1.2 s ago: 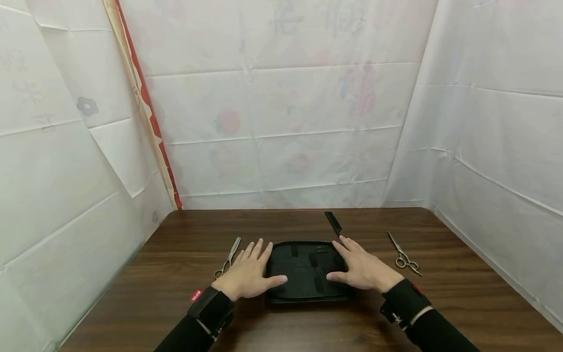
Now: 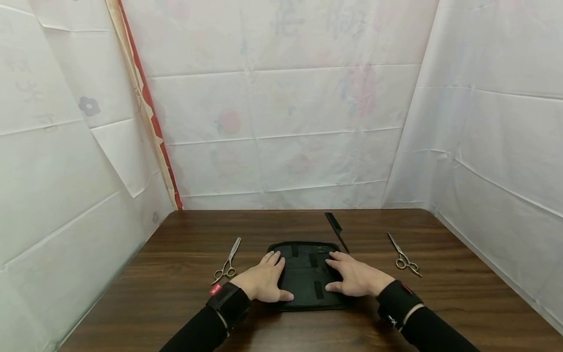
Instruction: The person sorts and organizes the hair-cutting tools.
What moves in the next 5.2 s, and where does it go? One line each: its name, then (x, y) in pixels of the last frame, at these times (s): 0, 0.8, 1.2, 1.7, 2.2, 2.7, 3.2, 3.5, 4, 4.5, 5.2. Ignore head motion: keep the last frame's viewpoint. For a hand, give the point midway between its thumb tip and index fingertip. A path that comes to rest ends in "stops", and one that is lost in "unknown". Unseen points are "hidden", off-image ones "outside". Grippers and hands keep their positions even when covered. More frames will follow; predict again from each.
right hand: (319, 276) (319, 277) (319, 276) (319, 276) (320, 281) (324, 276) (342, 254) (352, 245) (371, 242) (389, 246) (390, 260)

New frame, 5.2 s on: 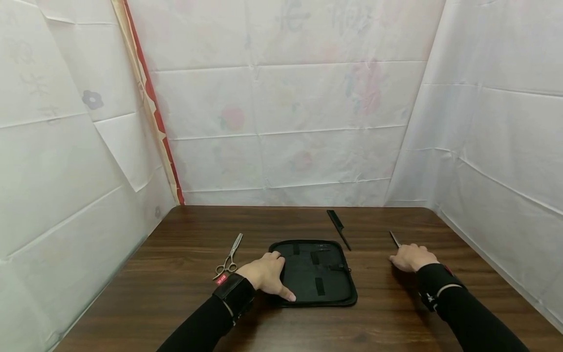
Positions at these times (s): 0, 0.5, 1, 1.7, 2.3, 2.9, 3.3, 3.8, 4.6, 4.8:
silver straight-blade hair-cutting scissors: (398, 244) (396, 245) (395, 248) (392, 252) (390, 253) (389, 254) (387, 253) (379, 249) (353, 250) (350, 252)
right hand: (392, 258) (397, 258) (395, 262) (389, 268) (393, 267) (395, 265) (393, 263) (382, 259) (361, 260) (358, 262)

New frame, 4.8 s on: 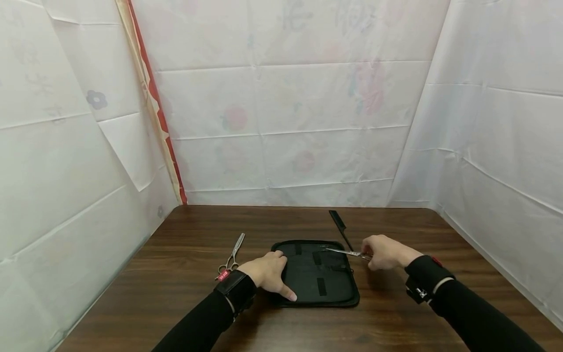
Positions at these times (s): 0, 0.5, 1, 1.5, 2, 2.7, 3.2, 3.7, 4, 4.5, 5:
silver straight-blade hair-cutting scissors: (352, 253) (349, 258) (348, 258) (345, 258) (341, 258) (335, 258) stops
right hand: (360, 262) (357, 266) (356, 266) (352, 266) (348, 266) (342, 264) (342, 264) (338, 264) (337, 263) (340, 263) (344, 264)

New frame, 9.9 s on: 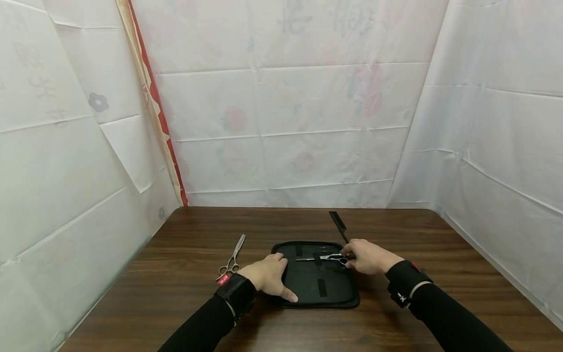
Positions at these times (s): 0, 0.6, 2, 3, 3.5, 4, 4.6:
silver straight-blade hair-cutting scissors: (323, 257) (320, 258) (314, 258) stops
right hand: (337, 262) (334, 261) (330, 263) (327, 263) (326, 263) stops

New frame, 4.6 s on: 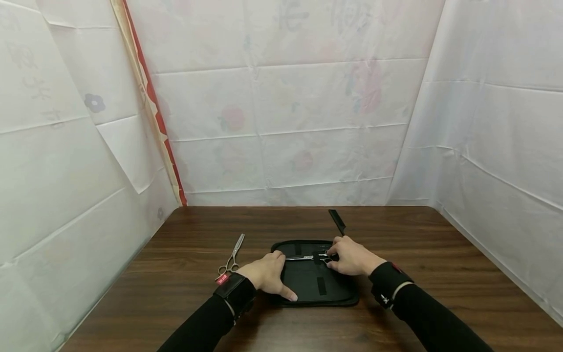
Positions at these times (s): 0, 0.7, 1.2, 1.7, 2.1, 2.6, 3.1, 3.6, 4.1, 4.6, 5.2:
right hand: (321, 262) (322, 263) (321, 262) (319, 261) (319, 262) (321, 265) (319, 268) (320, 269) (320, 274) stops

